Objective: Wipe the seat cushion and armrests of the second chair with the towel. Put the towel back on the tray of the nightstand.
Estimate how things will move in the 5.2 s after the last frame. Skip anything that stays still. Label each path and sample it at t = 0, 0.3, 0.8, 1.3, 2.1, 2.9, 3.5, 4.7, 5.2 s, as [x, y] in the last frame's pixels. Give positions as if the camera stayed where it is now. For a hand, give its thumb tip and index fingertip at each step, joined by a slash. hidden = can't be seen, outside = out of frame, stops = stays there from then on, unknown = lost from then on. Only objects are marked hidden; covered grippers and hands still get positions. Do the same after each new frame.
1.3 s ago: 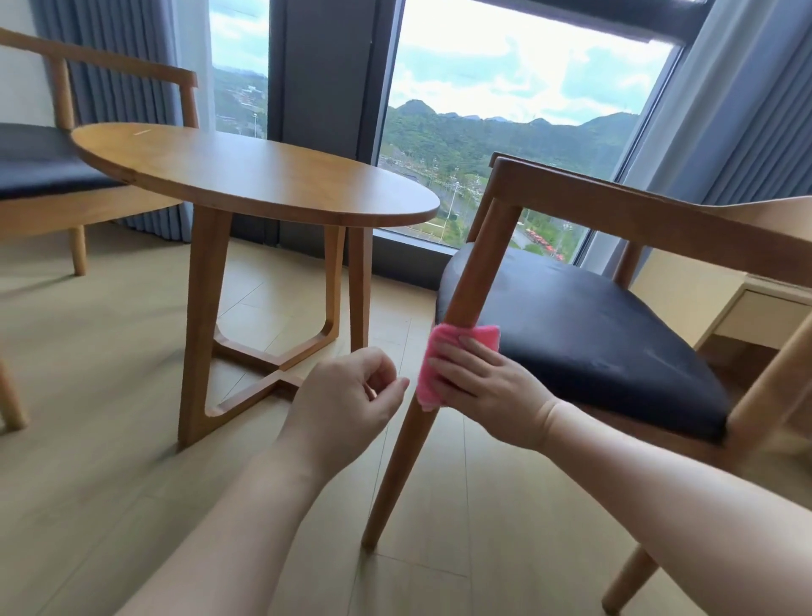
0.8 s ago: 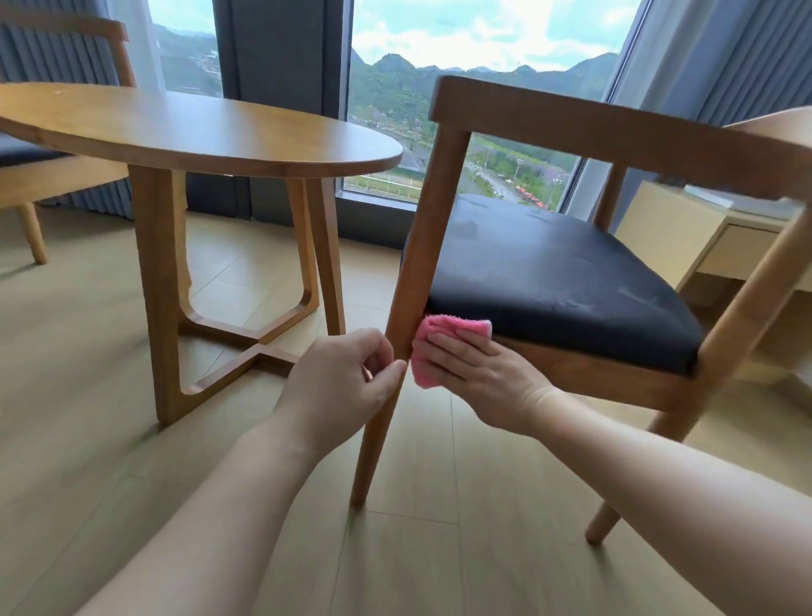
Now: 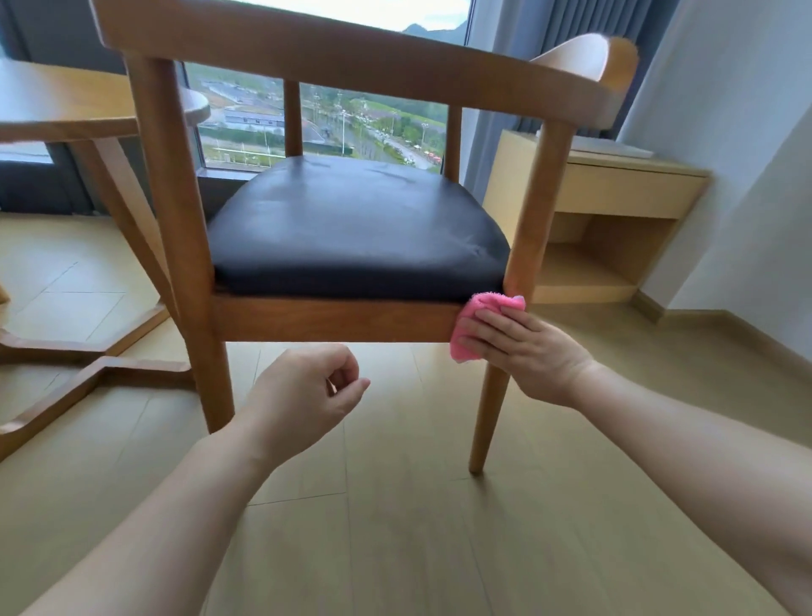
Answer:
pink towel: [482, 324] [483, 324] [349, 317] [252, 312] [498, 327] [527, 261] [523, 228] hidden hidden
left hand: [367, 377]/[356, 387] [362, 388]/[355, 397] [219, 396]/[204, 406] [126, 401]/[106, 415] [383, 381]/[372, 391] [405, 363]/[389, 375] [402, 349]/[389, 358] unknown
right hand: [508, 349]/[463, 326] [505, 351]/[462, 326] [371, 347]/[319, 320] [271, 344]/[217, 318] [521, 352]/[477, 330] [550, 286]/[506, 260] [524, 267]/[500, 223] unknown

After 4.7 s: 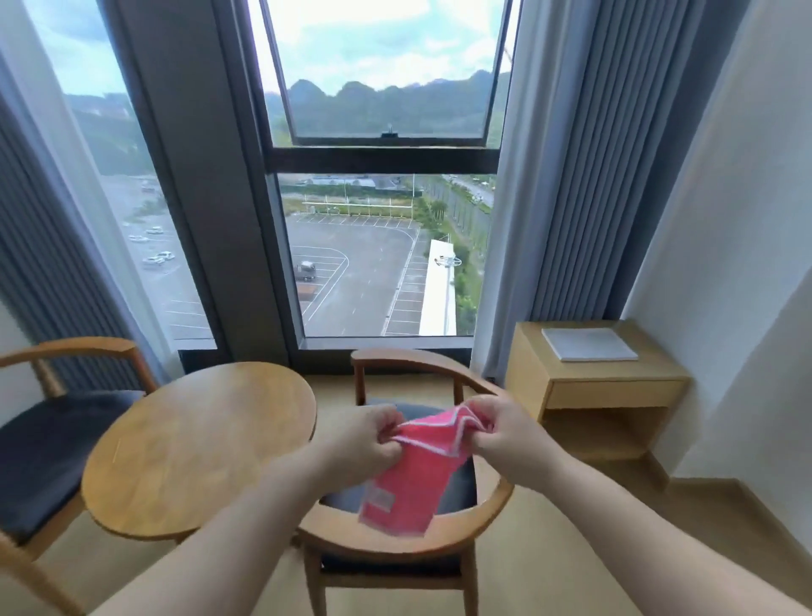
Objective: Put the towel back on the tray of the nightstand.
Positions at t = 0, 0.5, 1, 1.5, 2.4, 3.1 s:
pink towel: [416, 470] [545, 273] [611, 218] [715, 215] [613, 279] [584, 339]
left hand: [397, 445]/[405, 447] [542, 219]/[541, 215] [595, 184]/[617, 161] [679, 197]/[677, 185] [594, 278]/[593, 272] [564, 337]/[564, 335]
right hand: [452, 437]/[449, 435] [552, 227]/[550, 203] [654, 221]/[637, 221] [763, 208]/[755, 202] [638, 280]/[628, 270] [602, 341]/[594, 333]

